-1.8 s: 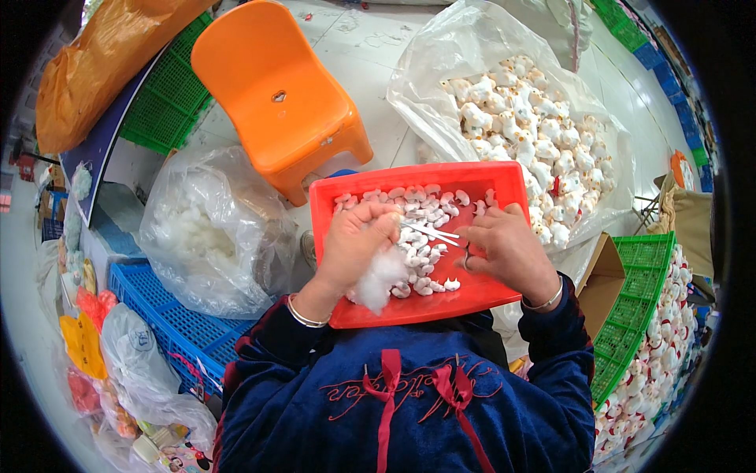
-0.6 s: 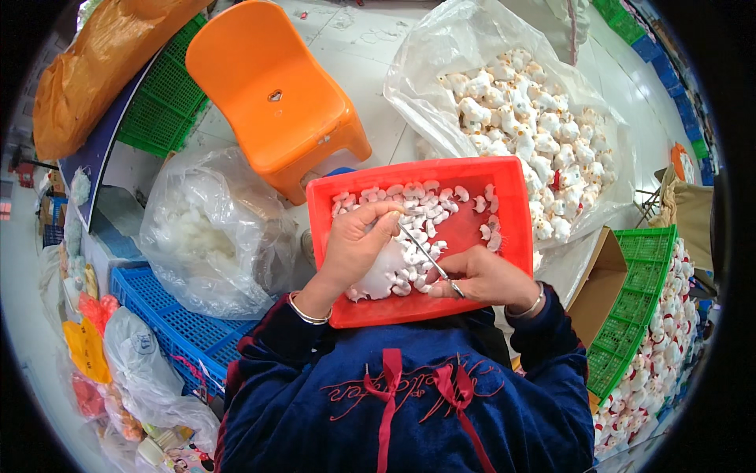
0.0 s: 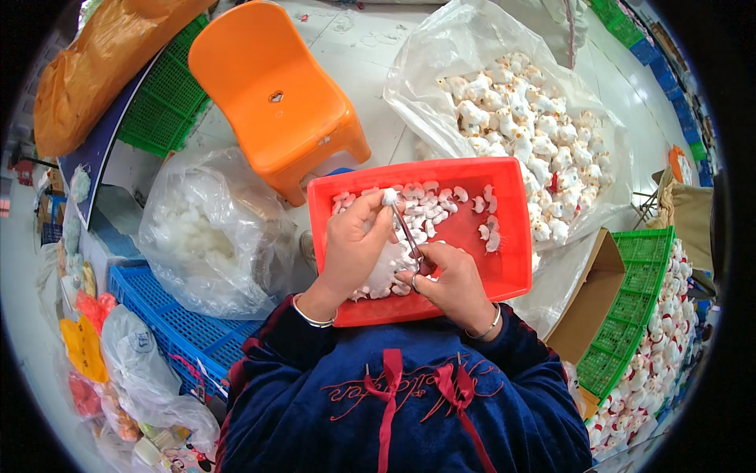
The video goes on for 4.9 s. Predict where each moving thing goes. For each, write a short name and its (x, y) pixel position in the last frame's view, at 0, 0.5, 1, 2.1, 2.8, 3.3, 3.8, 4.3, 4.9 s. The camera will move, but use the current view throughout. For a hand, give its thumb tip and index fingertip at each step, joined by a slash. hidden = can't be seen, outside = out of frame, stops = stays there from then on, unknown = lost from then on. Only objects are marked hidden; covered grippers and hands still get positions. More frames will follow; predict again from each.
metal forceps: (410, 240) (417, 229) (419, 236) (410, 240) (450, 199) (518, 204) (574, 177) (562, 193) (555, 209)
wad of white stuffing: (386, 267) (376, 269) (381, 258) (374, 268) (373, 276) (340, 280) hidden hidden hidden
small white fabric toy part: (390, 196) (382, 199) (384, 198) (383, 204) (415, 220) hidden hidden hidden hidden
left hand: (388, 212)/(394, 197) (384, 209)/(388, 200) (383, 207)/(388, 196) (383, 217)/(387, 211) (407, 225)/(410, 219) (393, 239)/(390, 229) (484, 245)/(482, 229) (466, 230)/(464, 225) (442, 242)/(435, 230)
right hand: (400, 278)/(414, 261) (430, 264)/(440, 227) (423, 275)/(435, 261) (409, 278)/(430, 268) (418, 229)/(418, 226) (507, 249)/(519, 222) (556, 205)/(548, 199) (545, 218)/(538, 214) (539, 240)/(532, 229)

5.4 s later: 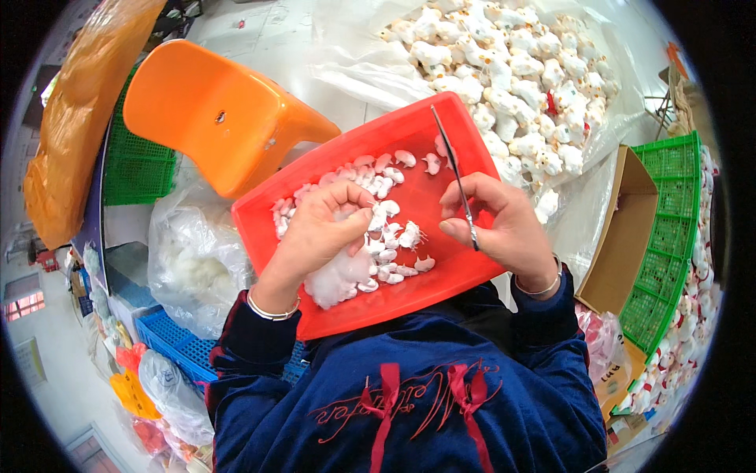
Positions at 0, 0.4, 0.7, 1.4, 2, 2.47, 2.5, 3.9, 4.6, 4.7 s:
metal forceps: (457, 177) (407, 186) (393, 193) (343, 228) (348, 220) (352, 222) (352, 223) (375, 239) (417, 230) (409, 238)
wad of white stuffing: (335, 277) (332, 293) (327, 294) (302, 287) (311, 284) (304, 285) (304, 285) (271, 294) (276, 284) (285, 294)
small white fabric toy part: (376, 216) (366, 227) (341, 224) (286, 219) (299, 217) (295, 215) (294, 215) (310, 236) (359, 214) (349, 227)
left hand: (370, 211)/(371, 211) (362, 230)/(371, 214) (330, 233)/(338, 218) (279, 217)/(300, 214) (295, 219)/(309, 217) (288, 221)/(299, 217) (289, 221)/(300, 218) (275, 233)/(288, 226) (294, 234)/(296, 218) (321, 239)/(323, 215)
right hand: (441, 228)/(445, 203) (377, 236)/(383, 222) (366, 242)/(370, 222) (380, 259)/(371, 228) (375, 253)/(363, 208) (379, 256)/(373, 229) (379, 257)/(373, 230) (398, 284)/(380, 244) (436, 276)/(440, 248) (431, 280)/(435, 252)

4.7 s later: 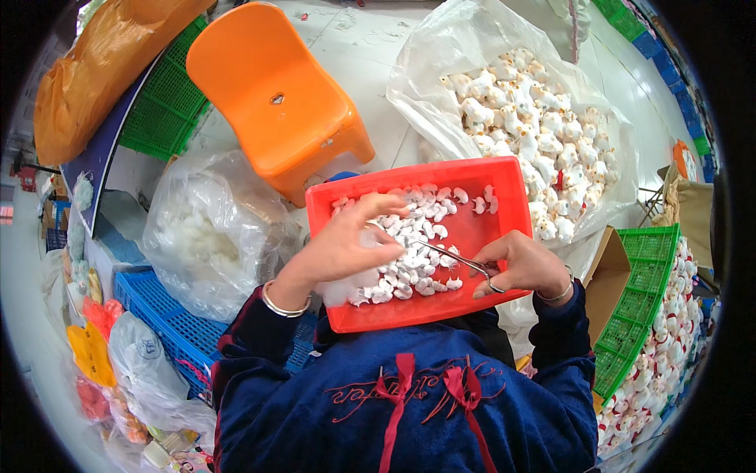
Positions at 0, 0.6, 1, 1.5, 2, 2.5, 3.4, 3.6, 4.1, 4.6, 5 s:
metal forceps: (461, 259) (469, 261) (469, 254) (459, 252) (448, 245) (443, 246) (450, 262) (453, 261) (458, 266) (461, 274) (463, 260)
wad of white stuffing: (345, 285) (343, 280) (356, 271) (378, 276) (381, 276) (380, 275) (362, 287) (363, 286) (373, 285) (364, 281) (372, 278)
small white fabric toy part: (412, 239) (417, 239) (421, 231) (413, 225) (411, 218) (406, 215) (416, 250) (414, 243) (423, 250) (426, 252) (426, 242)
left hand: (398, 243)/(403, 223) (400, 235)/(409, 225) (398, 220)/(396, 232) (411, 223)/(409, 232) (405, 215)/(409, 219) (398, 214)/(406, 216) (407, 246)/(409, 251) (406, 241)/(412, 246) (421, 252)/(424, 251) (416, 258)/(412, 257) (423, 251)/(428, 246)
right hand: (475, 295)/(477, 274) (489, 296)/(493, 278) (493, 290)/(496, 270) (490, 280)/(492, 253) (465, 280)/(470, 255) (456, 287)/(463, 266) (461, 304)/(449, 264) (460, 301)/(454, 274) (460, 299)/(463, 285) (460, 297)/(462, 283) (469, 291)/(475, 276)

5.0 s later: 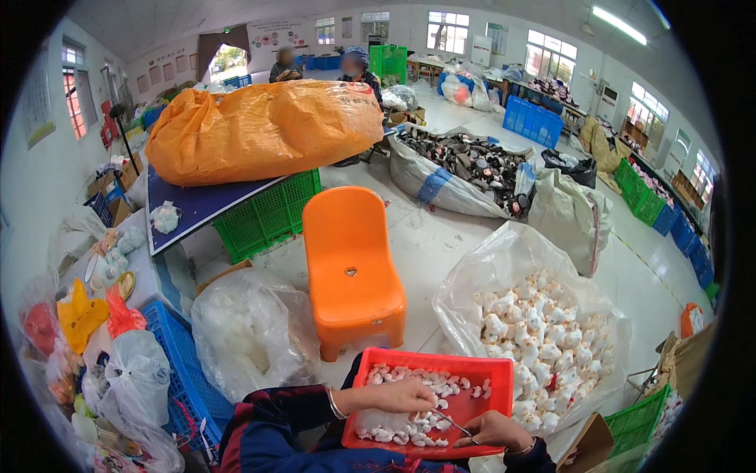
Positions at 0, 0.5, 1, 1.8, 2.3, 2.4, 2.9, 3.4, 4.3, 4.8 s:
metal forceps: (455, 425) (462, 420) (452, 415) (446, 410) (420, 413) (428, 406) (443, 401) (445, 406) (462, 394) (449, 403)
wad of white stuffing: (382, 421) (386, 414) (400, 412) (391, 413) (395, 406) (397, 403) (396, 409) (385, 415) (394, 413) (384, 418)
small white fabric toy part: (431, 407) (435, 396) (427, 376) (412, 370) (405, 355) (406, 357) (416, 369) (419, 383) (414, 371) (427, 386)
left hand: (428, 411)/(431, 411) (430, 395)/(429, 395) (427, 378)/(426, 379) (409, 370)/(413, 374) (401, 355)/(406, 357) (402, 357)/(407, 359) (416, 374)/(417, 376) (425, 386)/(426, 388) (416, 370)/(421, 368) (422, 387)/(429, 387)
right hand: (454, 445)/(460, 438) (453, 439)/(462, 432) (439, 434)/(455, 427) (434, 440)/(445, 415) (428, 437)/(433, 409) (435, 430)/(437, 413) (450, 424)/(454, 407) (457, 428)/(455, 408) (459, 424)/(463, 406) (467, 422)/(462, 405)

